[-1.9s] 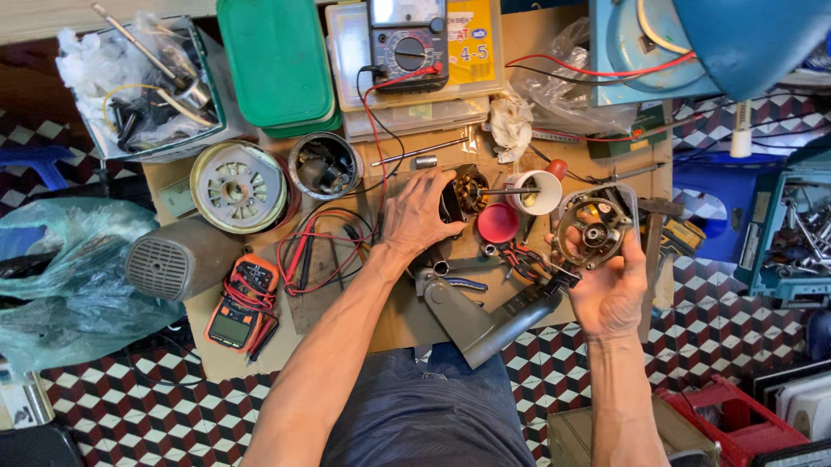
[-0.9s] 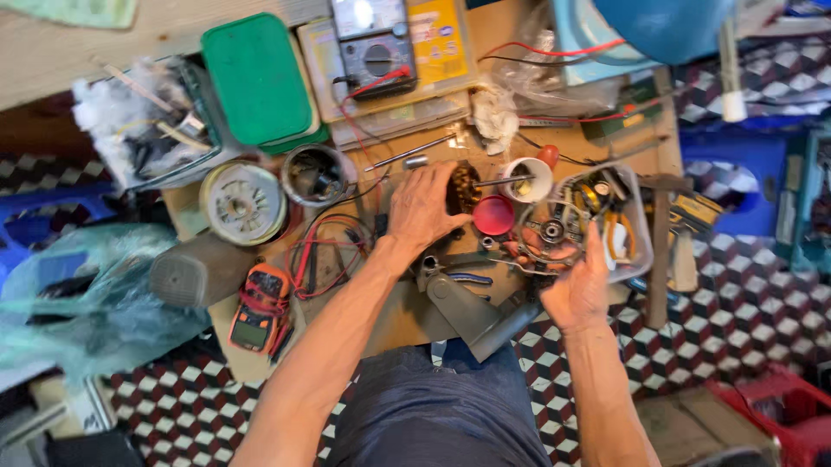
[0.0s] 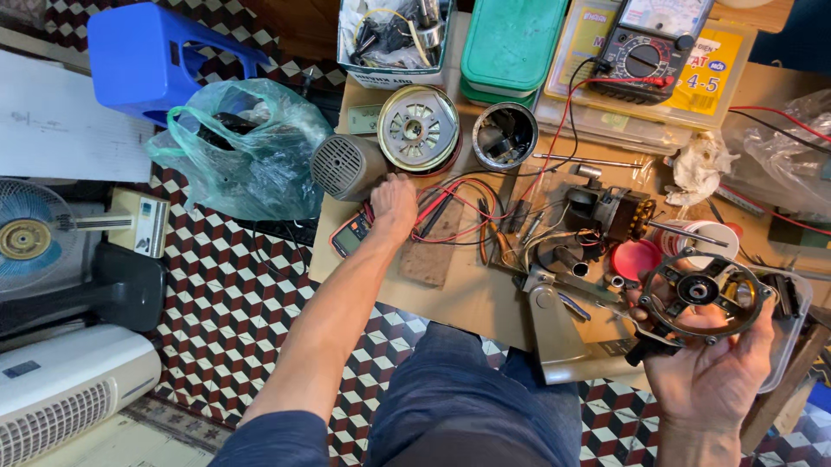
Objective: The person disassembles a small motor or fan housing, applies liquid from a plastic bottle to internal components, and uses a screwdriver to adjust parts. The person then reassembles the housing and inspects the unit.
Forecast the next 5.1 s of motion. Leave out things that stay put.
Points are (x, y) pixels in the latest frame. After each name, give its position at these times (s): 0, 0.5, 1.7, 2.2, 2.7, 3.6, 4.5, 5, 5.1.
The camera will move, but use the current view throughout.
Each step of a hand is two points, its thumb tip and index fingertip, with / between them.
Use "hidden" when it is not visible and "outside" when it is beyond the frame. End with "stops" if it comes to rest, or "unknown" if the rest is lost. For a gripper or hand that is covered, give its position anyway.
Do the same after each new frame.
round metal motor end cover: (699, 293) (700, 311) (658, 355) (672, 397) (681, 405) (671, 388) (732, 352) (715, 336) (720, 337)
small metal bushing: hidden hidden (576, 304) (619, 366) (644, 385) (662, 378) (677, 368) (662, 377) (653, 375)
left hand: (404, 192)/(401, 182) (397, 187)/(398, 187) (573, 320)/(575, 292) (614, 382)/(624, 352) (638, 402)/(650, 373) (656, 389)/(669, 368) (674, 383)/(679, 359) (666, 394)/(662, 364) (660, 394)/(657, 363)
right hand: (776, 307)/(698, 283) (785, 324)/(700, 296) (730, 377)/(667, 337) (749, 432)/(676, 384) (759, 437)/(692, 389) (751, 410)/(686, 371) (789, 370)/(743, 363) (764, 349)/(744, 338) (769, 354)/(754, 341)

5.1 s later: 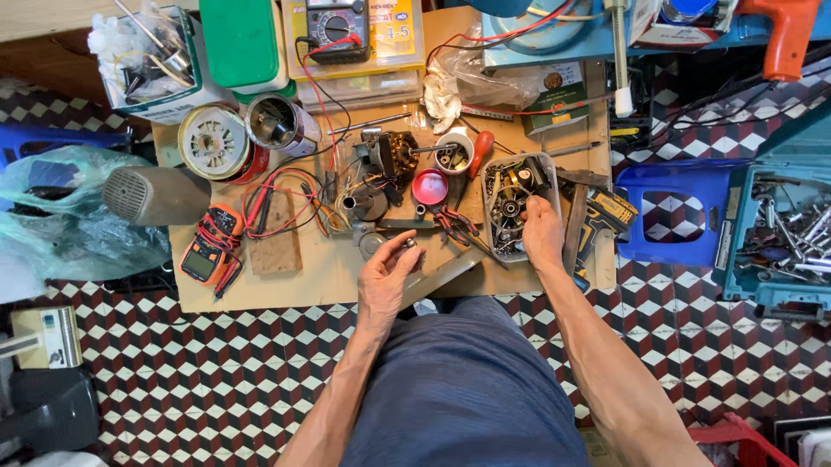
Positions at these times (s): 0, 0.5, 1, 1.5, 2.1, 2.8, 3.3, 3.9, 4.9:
small metal bushing: (409, 243) (324, 266) (364, 253) (402, 201) hidden hidden hidden hidden hidden
clear plastic bag: (493, 78) (493, 78) (493, 78) (493, 78) (480, 69) (467, 86) (459, 88) (465, 81) (473, 80)
left hand: (414, 253)/(414, 234) (328, 272)/(331, 257) (365, 264)/(368, 242) (400, 210)/(411, 197) (470, 67)/(471, 59) (446, 57)/(444, 60) (431, 58)/(431, 61) (458, 80)/(457, 84) (454, 68)/(453, 66)
right hand: (534, 202)/(531, 200) (526, 204)/(530, 201) (546, 231)/(555, 224) (505, 121)/(518, 95) (479, 90)/(470, 86) (479, 84)/(478, 83) (467, 94)/(461, 75) (469, 73)/(449, 41) (472, 90)/(483, 36)

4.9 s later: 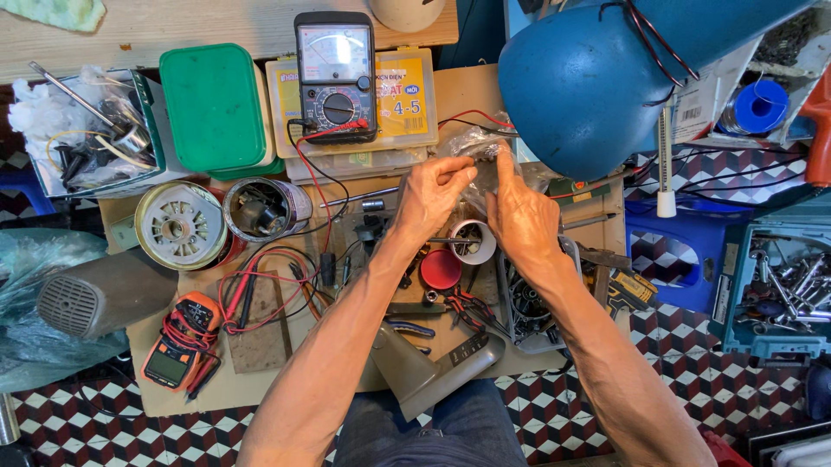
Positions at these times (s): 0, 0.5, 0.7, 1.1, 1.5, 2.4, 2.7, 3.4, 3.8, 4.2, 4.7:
clear plastic bag: (483, 161) (484, 155) (481, 156) (482, 163) (490, 173) (487, 194) (480, 194) (491, 191) (476, 185) (470, 169) (491, 193)
left hand: (472, 174)/(468, 163) (471, 181)/(469, 169) (468, 182)/(465, 171) (458, 167)/(458, 159) (458, 132)/(460, 127) (449, 134)/(451, 129) (440, 137)/(442, 131) (451, 146)/(453, 140) (470, 169)/(470, 157) (468, 183)/(466, 170) (462, 175)/(458, 164)
right hand: (490, 196)/(506, 144) (496, 191)/(488, 168) (490, 193)/(491, 187) (516, 179)/(506, 149) (513, 206)/(503, 195) (537, 183)/(553, 165) (517, 205)/(514, 194) (541, 206)/(549, 191) (500, 192)/(488, 161) (503, 204)/(496, 199) (545, 206)/(539, 189)

